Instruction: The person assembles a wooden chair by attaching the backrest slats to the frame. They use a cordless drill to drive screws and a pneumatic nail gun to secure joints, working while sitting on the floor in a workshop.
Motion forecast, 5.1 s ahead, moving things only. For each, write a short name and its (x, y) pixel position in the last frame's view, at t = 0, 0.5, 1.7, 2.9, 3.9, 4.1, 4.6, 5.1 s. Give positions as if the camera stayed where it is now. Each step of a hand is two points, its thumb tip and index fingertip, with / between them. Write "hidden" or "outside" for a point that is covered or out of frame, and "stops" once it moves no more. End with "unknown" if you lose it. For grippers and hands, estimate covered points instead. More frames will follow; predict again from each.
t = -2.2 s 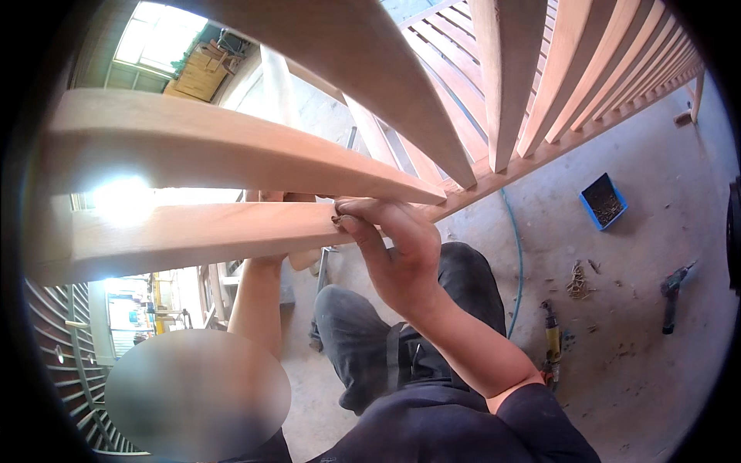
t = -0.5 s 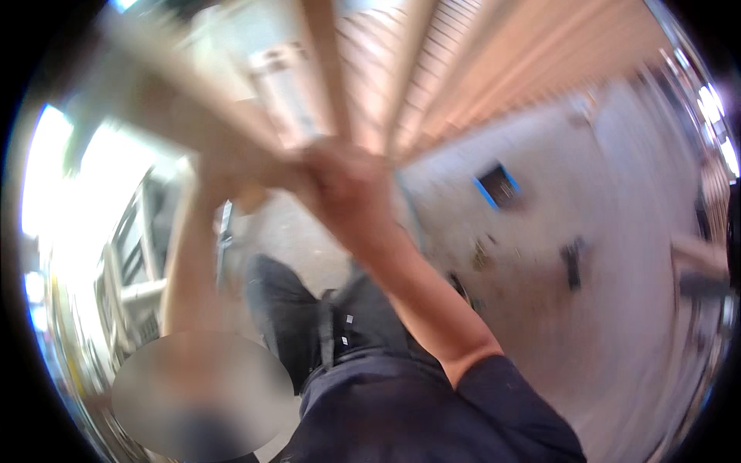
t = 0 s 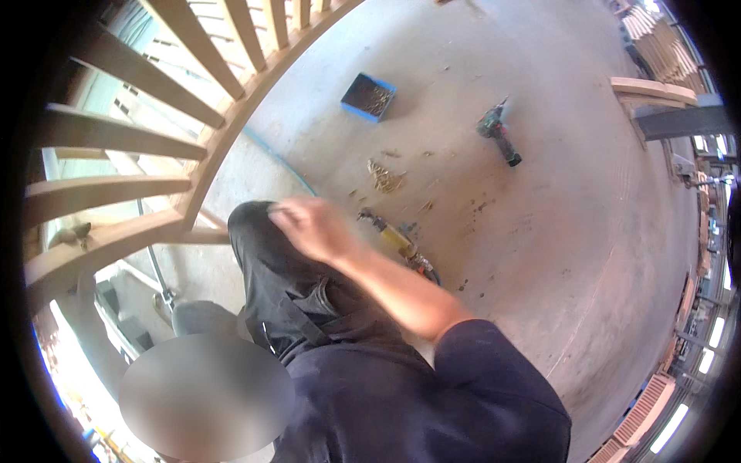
yellow pneumatic angle driver: (395, 238) (395, 238) (374, 205) (160, 274) (162, 274) (159, 275) (161, 275) (161, 268)
blue air hose: (281, 162) (281, 162) (279, 189) (182, 202) (174, 204) (173, 201) (174, 201) (147, 218)
left hand: (85, 257)/(74, 236) (82, 246)/(67, 255) (95, 238)/(83, 241) (108, 272)/(80, 235) (103, 285)/(100, 238) (103, 275)/(99, 239) (99, 282)/(97, 247) (44, 247)/(69, 193)
right hand: (281, 220)/(284, 215) (420, 246)/(428, 244) (378, 225)/(383, 214) (182, 299)/(156, 278) (189, 260)/(163, 288) (186, 256)/(162, 287) (186, 257)/(161, 290) (203, 217)/(165, 281)

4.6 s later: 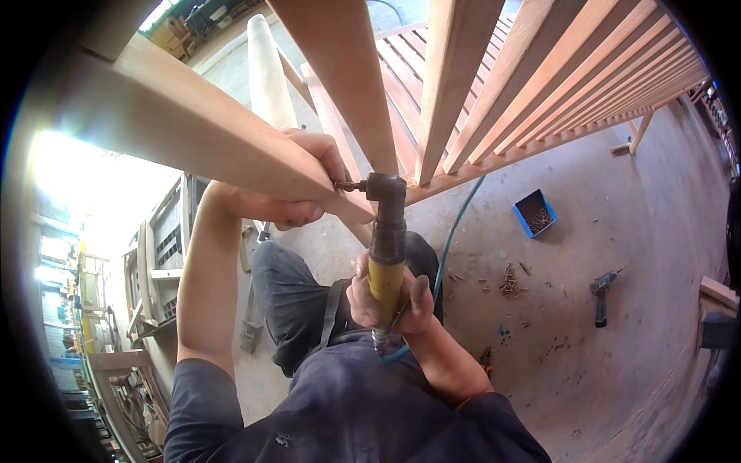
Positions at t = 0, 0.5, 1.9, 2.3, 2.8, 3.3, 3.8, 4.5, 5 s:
yellow pneumatic angle driver: (387, 266) (389, 259) (428, 293) (398, 268) stops
blue air hose: (452, 231) (433, 225) hidden hidden (429, 212) (444, 217) (454, 218) stops
left hand: (317, 219)/(327, 184) (266, 121)/(326, 110) (349, 101)/(365, 138) (375, 160)/(380, 157) (384, 226)/(276, 154) (396, 195)/(261, 184) (391, 195)/(267, 185) (390, 193)/(272, 182) (388, 192)/(274, 184)
right hand: (435, 277)/(357, 268) (462, 260)/(369, 266) (446, 266)/(404, 285) (469, 285)/(380, 275) (462, 268)/(368, 265) (461, 253)/(363, 267) (454, 261)/(365, 285) (447, 263)/(364, 294) (430, 260)/(363, 296)

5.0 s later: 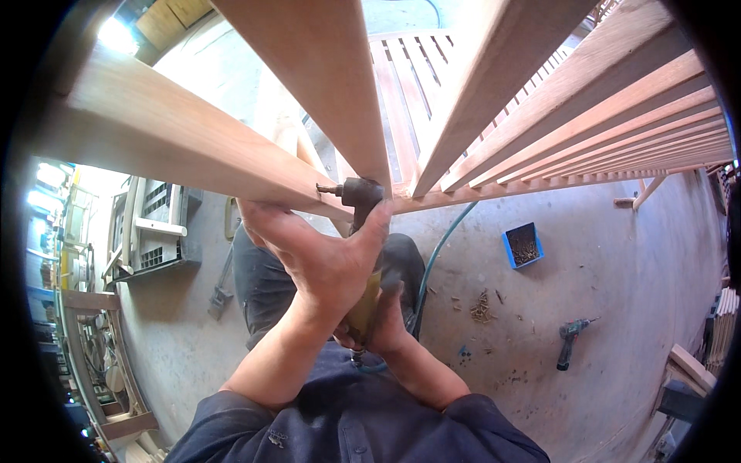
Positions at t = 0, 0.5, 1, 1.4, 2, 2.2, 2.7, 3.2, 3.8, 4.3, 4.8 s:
blue air hose: (440, 244) (439, 244) (435, 243) (434, 240) (428, 247) (426, 242) (428, 245) (423, 249) (418, 247) stops
right hand: (405, 280)/(331, 301) (400, 280)/(338, 300) (388, 286)/(335, 296) (391, 285)/(335, 297) (392, 276)/(334, 293) (409, 276)/(341, 285) (415, 276)/(341, 288) (412, 275)/(334, 300) (404, 274)/(332, 307) (396, 278)/(331, 299) (390, 278)/(332, 296)

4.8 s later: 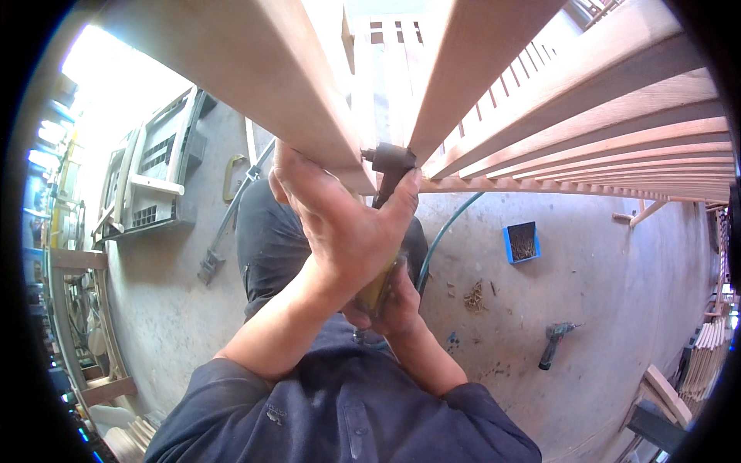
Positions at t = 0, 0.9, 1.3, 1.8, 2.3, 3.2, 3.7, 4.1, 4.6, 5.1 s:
yellow pneumatic angle driver: (388, 269) (389, 246) (396, 253) (395, 223) (390, 222) (382, 220) (393, 217) (397, 246) (497, 300) (473, 375)
blue air hose: (441, 233) (434, 218) (436, 202) hidden hidden hidden hidden hidden (408, 257) (451, 241)
left hand: (406, 183)/(300, 128) (385, 188)/(277, 125) (409, 216)/(292, 134) (414, 199)/(293, 144) (414, 192)/(296, 145) (413, 190)/(297, 145) (419, 192)/(305, 146) (361, 204)/(310, 123) (346, 104)/(374, 102) (303, 98)/(342, 99)
right hand: (410, 257)/(348, 270) (423, 253)/(362, 280) (434, 253)/(368, 273) (441, 249)/(378, 238) (434, 246)/(379, 219) (412, 254)/(367, 217) (432, 253)/(378, 223) (459, 274)/(376, 273) (511, 328)/(468, 311) (462, 376)/(453, 378)

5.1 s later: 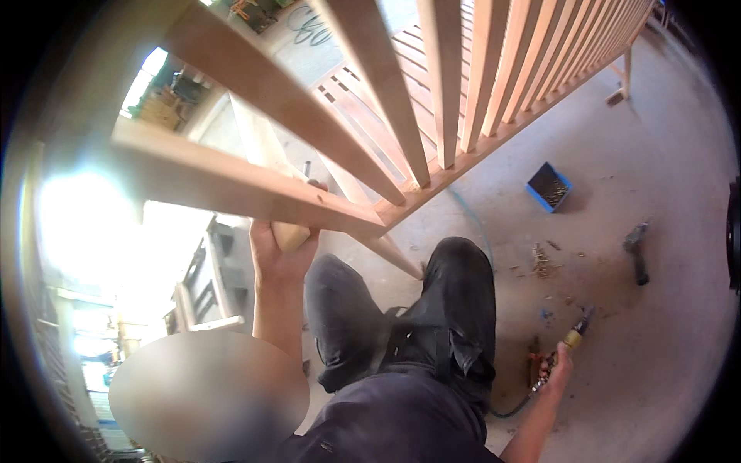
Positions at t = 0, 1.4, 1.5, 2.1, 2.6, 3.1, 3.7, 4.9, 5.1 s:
yellow pneumatic angle driver: (574, 336) hidden hidden (580, 352) (580, 347) (591, 358) hidden (680, 249) (678, 259)
blue air hose: (480, 231) (481, 250) (479, 245) (480, 258) (479, 231) (486, 221) (615, 261) (588, 231) (575, 219)
left hand: (261, 197)/(289, 180) (280, 260)/(245, 232) (279, 259)/(243, 231) (250, 234)/(236, 230) (296, 220)/(282, 196) (328, 220)/(322, 200) (326, 210)/(319, 193) (238, 215)/(230, 222) (237, 215)/(232, 223)
right hand: (564, 343)/(557, 351) (561, 341)/(562, 347) (562, 338)/(563, 345) (578, 356)/(574, 364) (565, 347)/(561, 355) (573, 365)/(573, 370) unknown

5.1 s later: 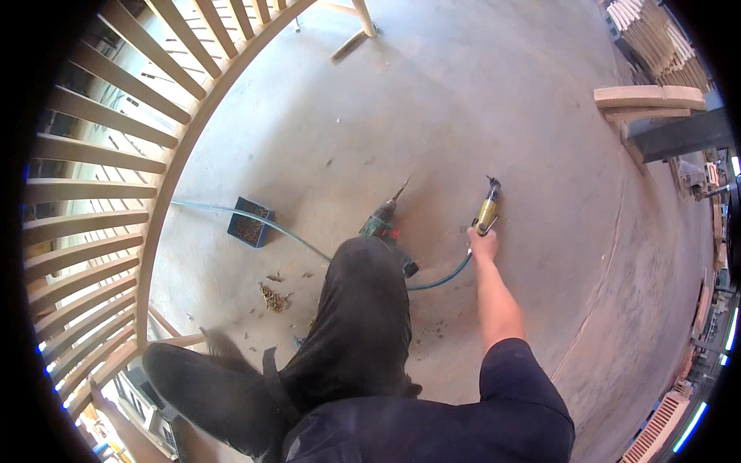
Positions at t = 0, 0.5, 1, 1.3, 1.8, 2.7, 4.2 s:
teal cordless drill: (383, 228) (393, 209) (505, 100) outside outside outside outside
blue air hose: (295, 237) outside stops
left hand: (91, 374)/(94, 376) (109, 363)/(114, 366) (274, 139)/(274, 105) (305, 19)/outside (315, 30)/(306, 5) outside outside
right hand: (471, 229)/(480, 233) (397, 247)/(406, 226) (476, 149)/(491, 123) (475, 25)/(491, 27) outside unknown

